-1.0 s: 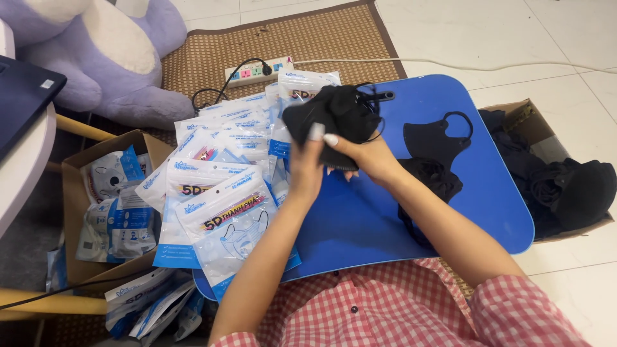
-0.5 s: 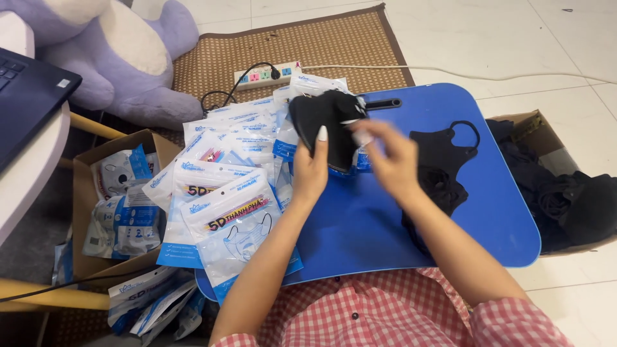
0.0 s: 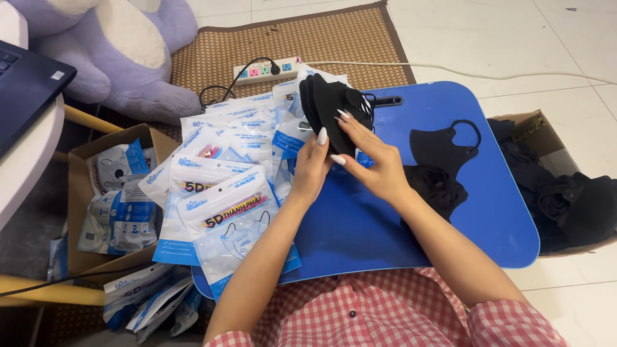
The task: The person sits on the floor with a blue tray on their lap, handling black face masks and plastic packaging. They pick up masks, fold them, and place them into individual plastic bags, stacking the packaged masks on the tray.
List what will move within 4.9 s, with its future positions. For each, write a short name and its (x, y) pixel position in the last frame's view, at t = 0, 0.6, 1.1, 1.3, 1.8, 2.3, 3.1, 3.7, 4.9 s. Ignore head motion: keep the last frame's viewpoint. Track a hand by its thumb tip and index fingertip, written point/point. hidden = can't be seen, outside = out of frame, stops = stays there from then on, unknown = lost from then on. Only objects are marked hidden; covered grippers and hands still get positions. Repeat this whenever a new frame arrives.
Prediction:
left hand: (325, 131)/(334, 114) (328, 137)/(337, 117) (326, 140)/(339, 121) (328, 140)/(340, 122) (329, 147)/(335, 132) (331, 143)/(336, 127) (333, 137)/(335, 123) (323, 142)/(332, 131) (322, 141)/(333, 131)
right hand: (335, 156)/(340, 123) (345, 149)/(347, 119) (343, 151)/(348, 119) (343, 151)/(348, 119) (381, 133)/(392, 97) (339, 160)/(357, 111) (342, 154)/(353, 109) (345, 150)/(357, 109) (340, 150)/(349, 116)

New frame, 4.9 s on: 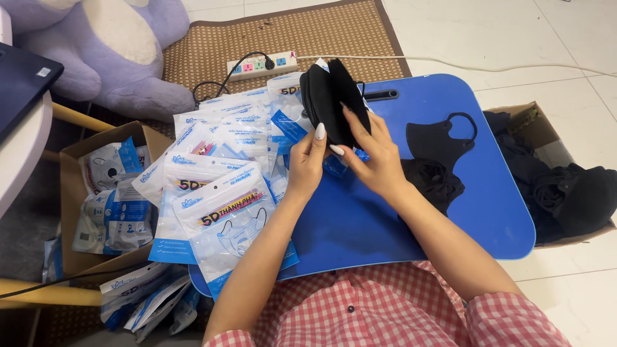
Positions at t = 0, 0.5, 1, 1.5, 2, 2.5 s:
left hand: (318, 136)/(329, 125) (319, 132)/(330, 122) (313, 129)/(330, 119) (321, 129)/(331, 118) (322, 124)/(334, 110) (318, 122)/(331, 108)
right hand: (336, 145)/(345, 110) (380, 130)/(383, 94) (336, 146)/(343, 114) (357, 134)/(358, 107) (341, 140)/(338, 116) (345, 139)/(347, 112)

